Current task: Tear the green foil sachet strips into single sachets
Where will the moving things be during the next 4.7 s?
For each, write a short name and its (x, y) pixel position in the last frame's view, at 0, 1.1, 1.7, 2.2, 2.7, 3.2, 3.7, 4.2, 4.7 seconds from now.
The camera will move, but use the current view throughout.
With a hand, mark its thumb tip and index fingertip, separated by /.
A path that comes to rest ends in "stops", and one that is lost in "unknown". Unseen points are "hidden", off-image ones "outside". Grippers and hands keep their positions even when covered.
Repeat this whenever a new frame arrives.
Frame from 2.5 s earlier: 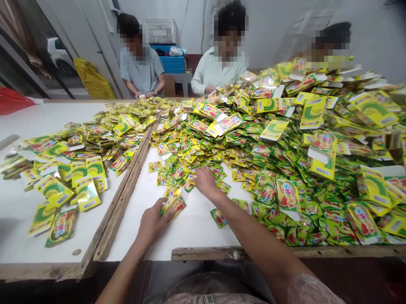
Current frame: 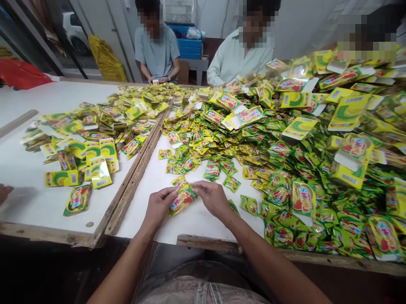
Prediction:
yellow watermelon-print carton: (182, 200) hidden (79, 175) (79, 175) (79, 175) (79, 175) hidden hidden hidden
yellow watermelon-print carton: (303, 199) (282, 188) (188, 216) (179, 212) (164, 212) (161, 208) (169, 209) (165, 208) (173, 212)
green foil sachet: (232, 183) (232, 183) (223, 186) (197, 196) (176, 195) (174, 191) hidden hidden hidden
yellow foil sachet: (180, 182) (180, 182) (180, 182) (180, 182) (180, 182) (192, 183) (191, 192) (187, 195) (189, 199)
left hand: (181, 192)/(182, 188) (165, 171)/(156, 167) (189, 208)/(185, 205) (178, 203)/(176, 205) (163, 202)/(166, 201) (161, 198)/(163, 198) (170, 199)/(174, 197) (166, 198)/(169, 197) (174, 200)/(175, 198)
right hand: (193, 190)/(190, 191) (270, 193)/(290, 179) (224, 187)/(226, 180) (190, 200)/(194, 202) (181, 191)/(182, 194) (193, 183)/(188, 180) (189, 192)/(191, 195) (185, 194)/(190, 198) (186, 201)/(187, 201)

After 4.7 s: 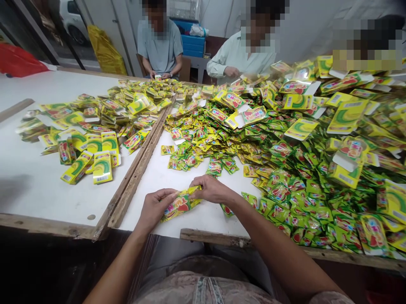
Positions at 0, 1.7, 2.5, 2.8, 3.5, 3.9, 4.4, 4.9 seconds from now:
yellow watermelon-print carton: (177, 206) (120, 158) (107, 174) stops
small bunch of yellow and green sachets: hidden hidden (226, 158) (219, 163) (207, 178) (213, 180) (235, 164) (232, 165)
left hand: (178, 195)/(178, 193) (138, 162)/(124, 157) (211, 165)/(209, 164) (209, 171)/(199, 172) (213, 176)/(207, 173) (214, 175)/(208, 176) (238, 123)/(231, 124) (240, 130)/(229, 129)
right hand: (189, 196)/(190, 196) (244, 177)/(236, 171) (234, 162)/(228, 157) (221, 164)/(223, 160) (216, 172)/(212, 170) (208, 181)/(207, 180) (231, 167)/(229, 162) (232, 162)/(228, 159)

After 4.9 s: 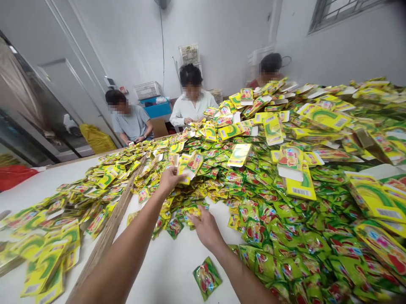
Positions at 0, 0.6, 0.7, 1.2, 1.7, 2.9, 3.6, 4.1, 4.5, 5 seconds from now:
yellow watermelon-print carton: (195, 164) (160, 238) (156, 244) (178, 227) (163, 260) (159, 268) (46, 271) outside stops
yellow watermelon-print carton: (184, 167) (154, 237) (151, 247) (126, 252) (126, 252) (126, 252) (126, 252) (130, 246) (133, 262) (134, 294)
small bunch of yellow and green sachets: (193, 215) (173, 239) (170, 250) (185, 239) (182, 227) hidden hidden hidden hidden hidden
green foil sachet: hidden hidden hidden hidden hidden hidden hidden (170, 228) (161, 239) (151, 263)
left hand: (190, 176)/(182, 176) (150, 252)/(145, 252) (146, 253)/(143, 254) (169, 257)/(165, 254) (163, 257)/(164, 251) (164, 260)/(166, 247) (59, 262)/(45, 266) (132, 254)/(130, 239) (141, 265)/(140, 258) (137, 276)/(144, 267)
right hand: (190, 213)/(190, 208) (171, 246)/(165, 240) (169, 263)/(164, 258) (176, 227)/(177, 222) (175, 227)/(176, 224) (170, 244)/(169, 248) (160, 231)/(149, 222) (169, 227)/(169, 222) (156, 238)/(163, 231) (147, 263)/(149, 256)

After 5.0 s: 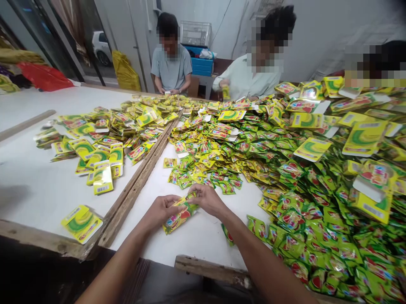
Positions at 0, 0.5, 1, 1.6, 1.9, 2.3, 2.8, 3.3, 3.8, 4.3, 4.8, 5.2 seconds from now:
yellow watermelon-print carton: (178, 218) (178, 213) (176, 212) (184, 212) (181, 213) (189, 214) (193, 217) (192, 215) (175, 207) (118, 185) stops
yellow foil sachet: hidden hidden (207, 196) (211, 208) (213, 194) (210, 204) (210, 203) hidden hidden hidden hidden hidden
small bunch of yellow and green sachets: hidden hidden hidden hidden hidden hidden hidden hidden hidden (218, 182) (225, 192) (209, 198)
left hand: (187, 208)/(185, 204) (184, 203)/(184, 194) (181, 200)/(180, 192) (194, 204)/(191, 197) (193, 204)/(187, 196) (202, 207)/(201, 200) (206, 210)/(204, 202) (203, 207)/(202, 200) (186, 196)/(181, 191) (188, 181)/(184, 187) (210, 190)/(200, 184) (209, 191)/(204, 191)
right hand: (188, 201)/(189, 197) (204, 179)/(190, 170) (205, 199)/(205, 198) (211, 199)/(214, 199) (208, 202)/(211, 196) (208, 200)/(206, 200) (208, 202)/(210, 195) (208, 202)/(206, 197) (206, 194)/(204, 183) (218, 179)/(220, 182) (222, 188)/(223, 192) (222, 196)/(214, 199)

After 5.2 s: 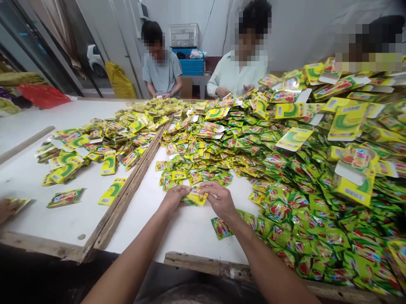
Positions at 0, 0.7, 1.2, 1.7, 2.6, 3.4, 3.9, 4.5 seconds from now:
yellow watermelon-print carton: (210, 130) (210, 130) (216, 129) (203, 171) (201, 193) (189, 201) (113, 163) (113, 163)
small bunch of yellow and green sachets: (196, 196) (210, 186) (223, 180) (222, 180) (215, 183) hidden hidden hidden
left hand: (196, 189)/(193, 190) (210, 183)/(204, 182) (204, 139)/(208, 132) (204, 186)/(195, 170) (201, 192)/(200, 187) (192, 194)/(190, 191) unknown
right hand: (208, 193)/(199, 197) (205, 185)/(205, 182) (217, 178)/(218, 175) (218, 180)/(218, 176) (214, 181)/(215, 182) (195, 193)/(195, 196) (208, 182)/(206, 186) (206, 187)/(205, 179)

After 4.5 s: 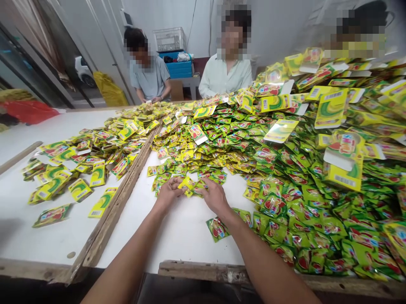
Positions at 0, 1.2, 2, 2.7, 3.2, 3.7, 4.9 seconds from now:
yellow watermelon-print carton: (197, 133) (198, 134) (192, 138) (191, 195) (195, 197) (192, 199) (97, 166)
small bunch of green and yellow sachets: (190, 187) hidden (213, 173) (210, 184) (211, 181) (204, 184) hidden
left hand: (190, 188)/(183, 182) (193, 140)/(199, 130) (193, 146)/(188, 143) (194, 193)/(190, 190) (201, 194)/(198, 186) (195, 192)/(194, 188) (112, 163)/(101, 162)

